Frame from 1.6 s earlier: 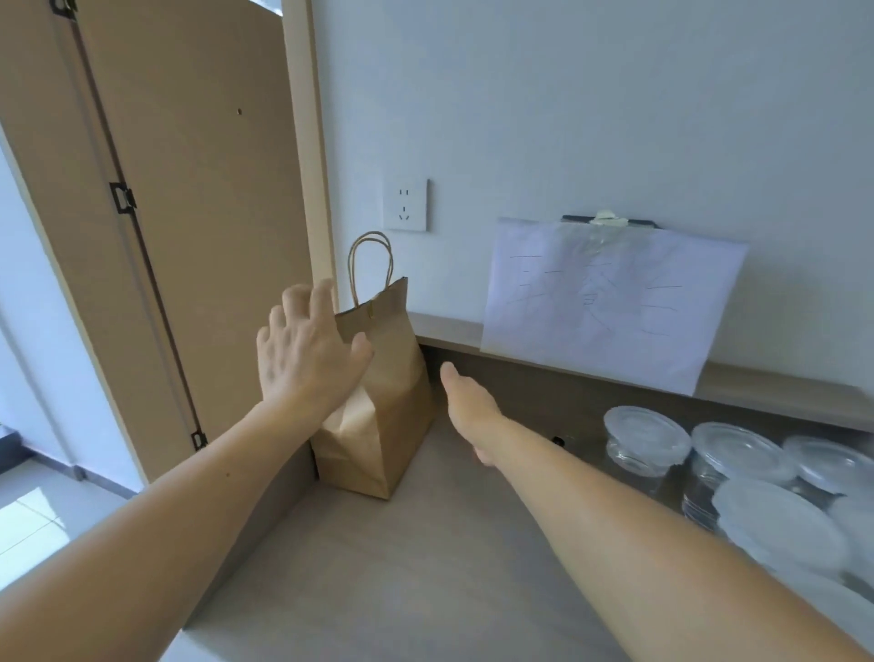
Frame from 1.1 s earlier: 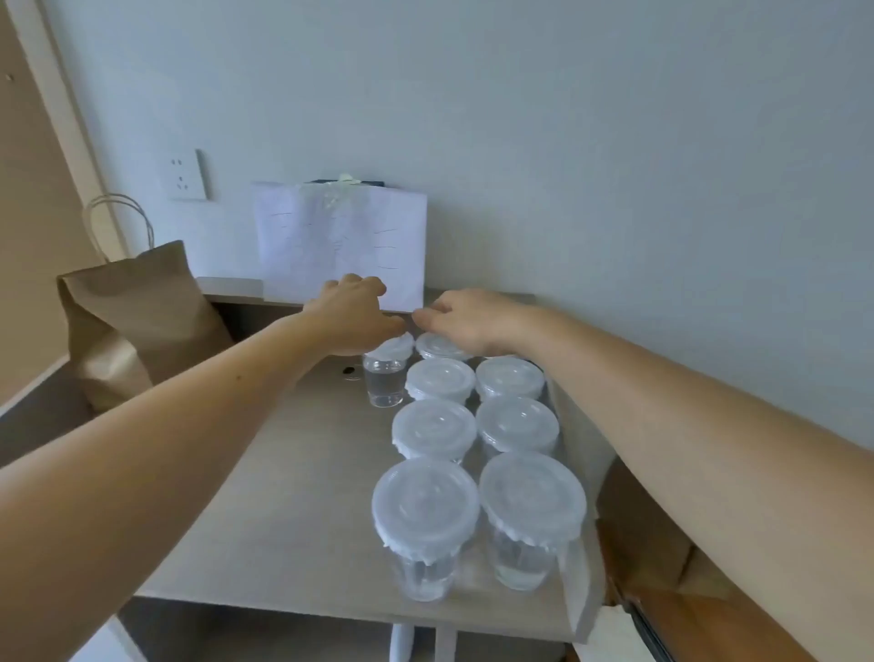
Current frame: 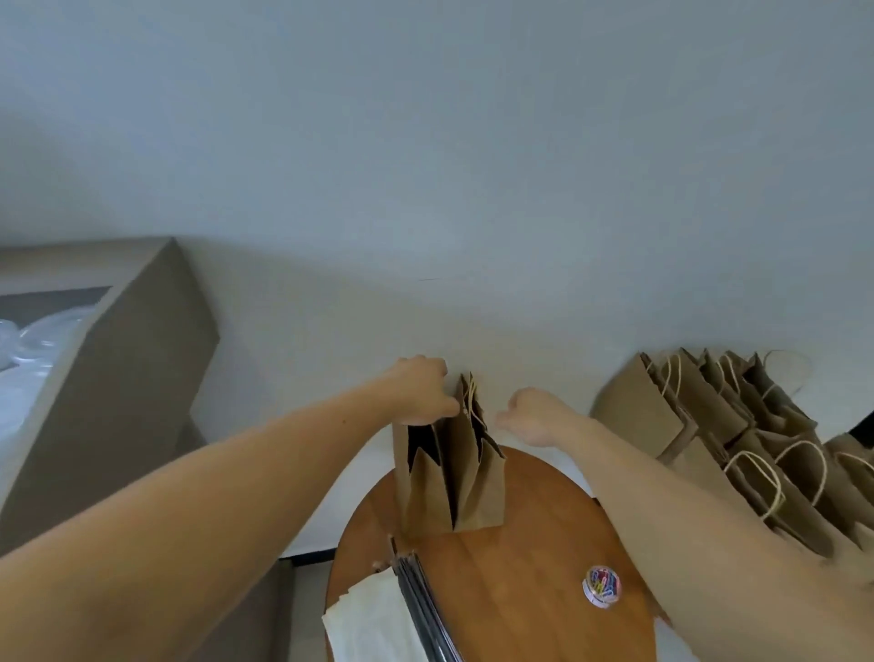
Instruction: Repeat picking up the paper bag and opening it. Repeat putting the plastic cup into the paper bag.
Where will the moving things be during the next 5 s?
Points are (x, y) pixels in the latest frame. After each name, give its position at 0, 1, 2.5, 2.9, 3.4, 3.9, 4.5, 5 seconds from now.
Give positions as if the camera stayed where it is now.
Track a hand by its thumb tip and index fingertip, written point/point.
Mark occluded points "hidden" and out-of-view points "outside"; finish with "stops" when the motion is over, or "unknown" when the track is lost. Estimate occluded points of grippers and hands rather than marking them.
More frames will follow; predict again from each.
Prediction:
brown paper bag: (478, 464) (528, 537) (559, 620) (570, 635) outside stops
left hand: (452, 402)/(441, 373) (501, 531)/(479, 516) (479, 617)/(482, 647) (535, 631)/(488, 591) (472, 522)/(442, 471) (144, 423)/(115, 356) outside outside
right hand: (502, 417)/(521, 432) (559, 531)/(566, 553) (603, 596)/(607, 608) (574, 627)/(574, 570) (533, 507)/(515, 450) (286, 410)/(276, 341) outside outside

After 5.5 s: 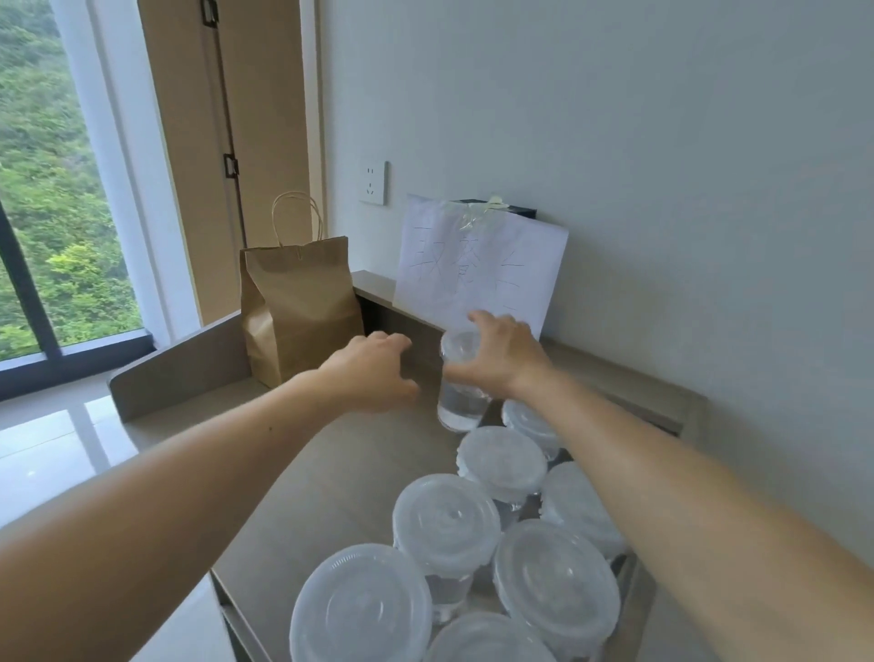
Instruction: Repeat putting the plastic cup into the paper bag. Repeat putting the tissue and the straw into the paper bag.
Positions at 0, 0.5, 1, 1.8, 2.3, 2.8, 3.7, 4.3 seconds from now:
clear lidded plastic cup: (464, 382) outside outside outside outside outside outside outside
left hand: (413, 384)/(408, 333) (767, 473)/(738, 385) outside outside outside outside outside outside
right hand: (444, 366)/(472, 315) outside outside outside outside outside outside outside

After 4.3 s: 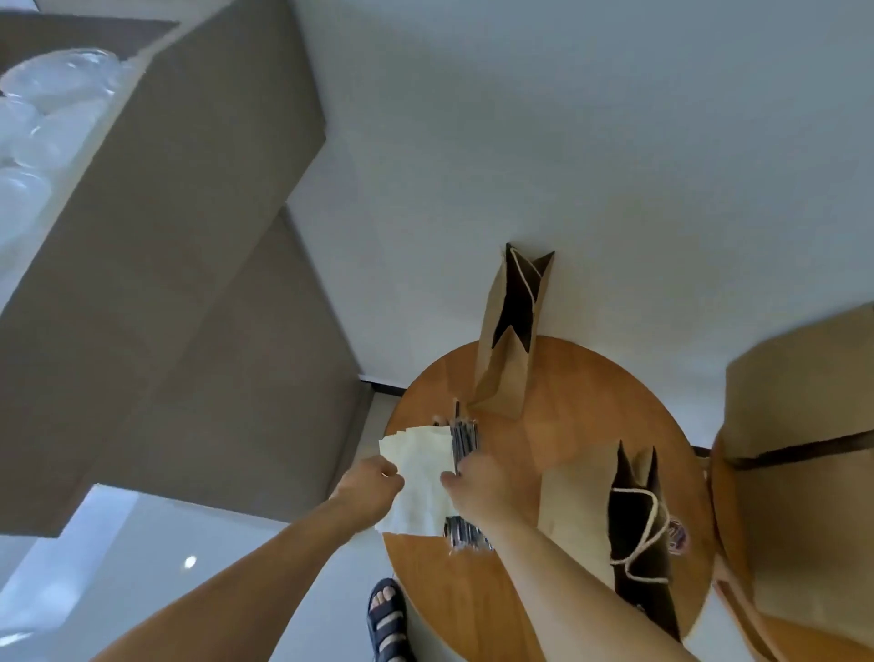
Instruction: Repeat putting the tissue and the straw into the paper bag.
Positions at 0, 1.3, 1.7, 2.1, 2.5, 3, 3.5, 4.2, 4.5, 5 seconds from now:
brown paper bag: (608, 532) (608, 532) (608, 532) (608, 532) (608, 532) (608, 532) (608, 532) (617, 573) (619, 565) (616, 549)
white tissue: (417, 479) (421, 470) (423, 468) (438, 442) (508, 415) (725, 475) (863, 440) (683, 489) (674, 462) (606, 550)
wrapped black straw: hidden (473, 474) (468, 463) (470, 425) (515, 432) (719, 482) (854, 446) (696, 473) (671, 456) (601, 549)
left hand: (398, 476)/(399, 473) (423, 461)/(417, 464) (420, 456)/(415, 455) (429, 432)/(430, 430) (516, 406)/(512, 396) (725, 427)/(697, 418) (642, 498)/(604, 443) (608, 582)/(585, 537) (589, 540)/(573, 559) (564, 535)/(561, 559)
right hand: (446, 469)/(460, 485) (480, 473)/(486, 476) (486, 476)/(484, 478) (464, 446)/(465, 447) (504, 434)/(511, 438) (671, 460)/(680, 448) (789, 423)/(806, 421) (674, 485)/(682, 472) (656, 497)/(666, 471) (593, 550)/(584, 535)

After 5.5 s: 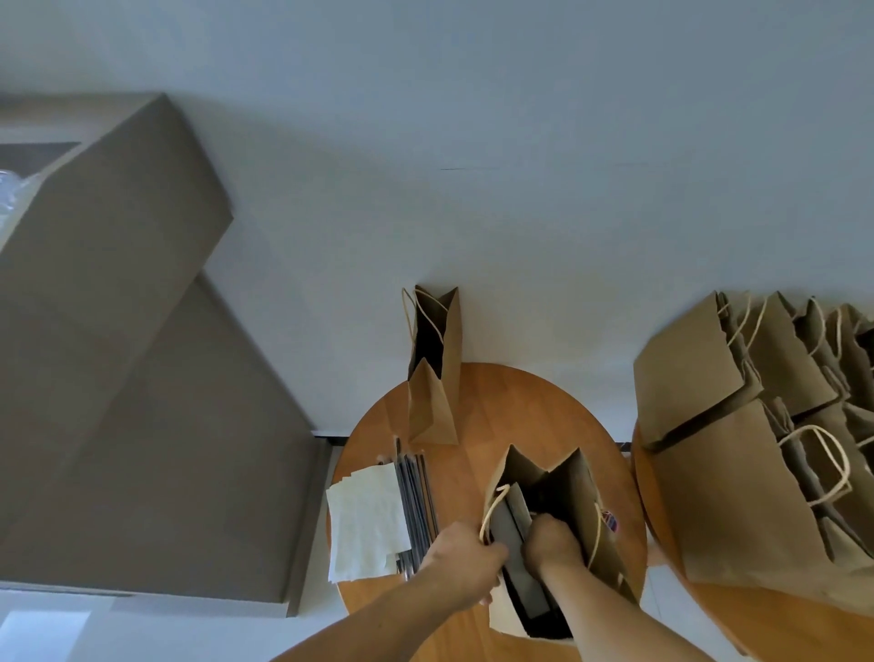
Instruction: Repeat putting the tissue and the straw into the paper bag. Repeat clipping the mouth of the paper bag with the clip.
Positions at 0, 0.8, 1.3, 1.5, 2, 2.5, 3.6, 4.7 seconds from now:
brown paper bag: (549, 546) (544, 553) (535, 553) (535, 554) (528, 539) (538, 539) (536, 556) (545, 553)
white tissue: (516, 550) (570, 587) (570, 587) (570, 587) (570, 587) hidden hidden hidden
wrapped black straw: (520, 543) (571, 587) (571, 587) (571, 587) (571, 587) hidden hidden hidden
left hand: (498, 550)/(492, 557) (516, 546)/(509, 555) (539, 586)/(513, 542) (514, 575)/(512, 601) (537, 568)/(522, 568) (521, 537)/(522, 558) (507, 523)/(493, 540) (515, 523)/(502, 534)
right hand: (531, 537)/(526, 544) (592, 498)/(594, 503) (621, 555)/(595, 528) (596, 653)/(606, 594) (539, 606)/(562, 589) (556, 604)/(551, 552) (603, 519)/(606, 536) (608, 509)/(609, 521)

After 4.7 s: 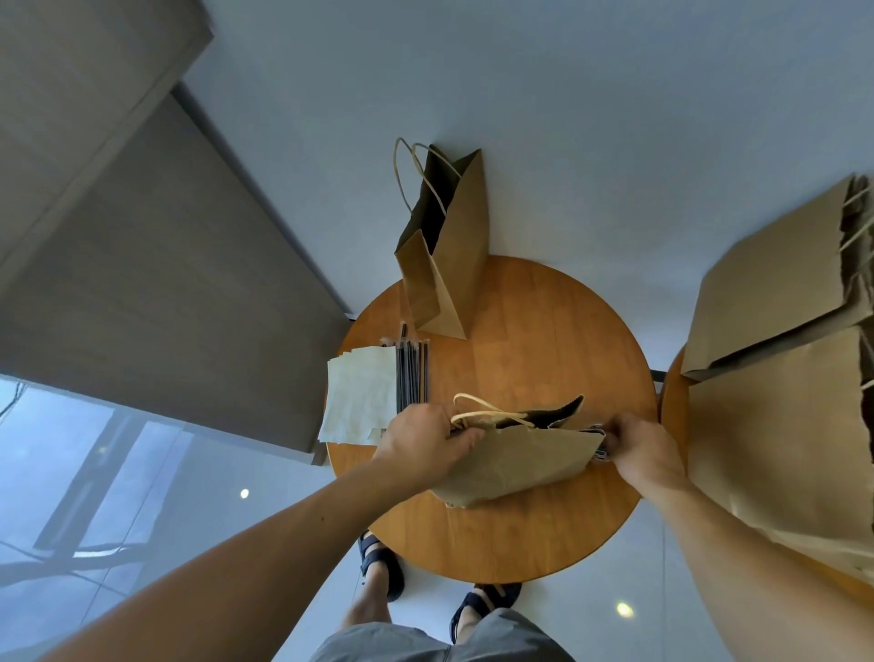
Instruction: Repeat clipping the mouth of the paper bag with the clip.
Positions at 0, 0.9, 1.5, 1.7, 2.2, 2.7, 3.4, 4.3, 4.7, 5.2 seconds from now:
brown paper bag: (516, 457) (496, 465) (485, 464) (485, 467) (491, 462) stops
yellow paper clip: hidden (527, 405) (497, 432) (488, 451) (487, 421) (482, 414) (480, 409) (480, 414) (488, 429) (479, 429)
left hand: (478, 419)/(466, 428) (467, 419)/(453, 431) (463, 419)/(450, 439) (464, 420)/(452, 437) (464, 428)/(466, 421) (467, 419)/(464, 426) (464, 410)/(460, 422) (462, 417)/(463, 431) (447, 450)/(442, 413) (404, 449)/(409, 467)
right hand: (607, 429)/(604, 442) (512, 413)/(515, 394) (493, 446)/(492, 430) (481, 461)/(483, 455) (493, 418)/(485, 414) (485, 412)/(478, 398) (479, 399)/(470, 392) (485, 415)/(476, 403) (528, 410)/(548, 367) (548, 425)/(554, 419)

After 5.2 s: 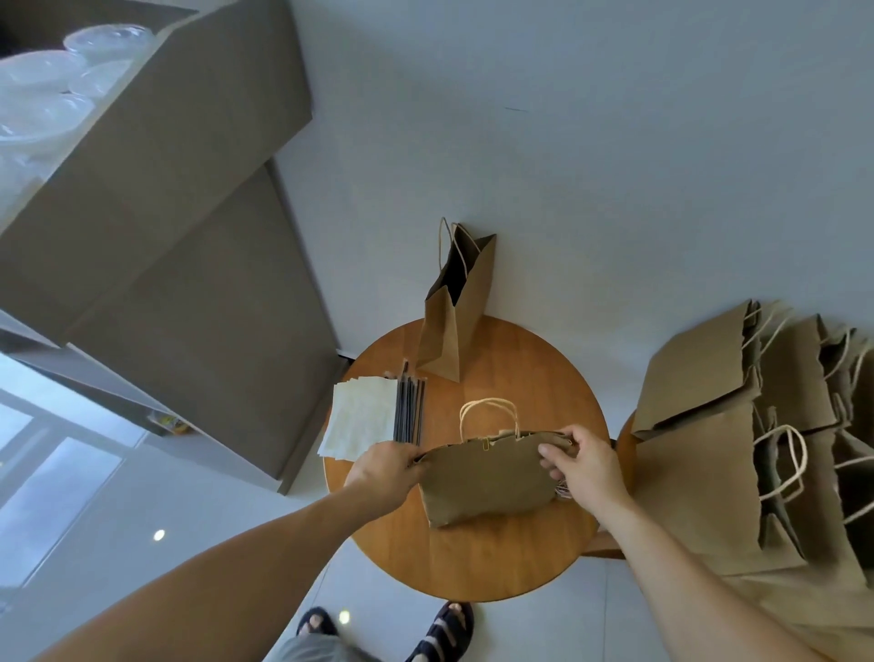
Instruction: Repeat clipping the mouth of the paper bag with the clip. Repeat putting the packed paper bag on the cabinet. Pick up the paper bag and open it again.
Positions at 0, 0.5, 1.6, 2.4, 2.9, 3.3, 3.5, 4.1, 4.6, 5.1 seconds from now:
brown paper bag: (492, 478) (377, 434) hidden outside outside outside outside outside hidden hidden
yellow paper clip: (488, 445) (366, 365) hidden outside outside outside hidden hidden hidden hidden
left hand: (424, 456)/(426, 471) (264, 393)/(264, 418) unknown
right hand: (541, 448)/(546, 444) (460, 363)/(469, 357) unknown

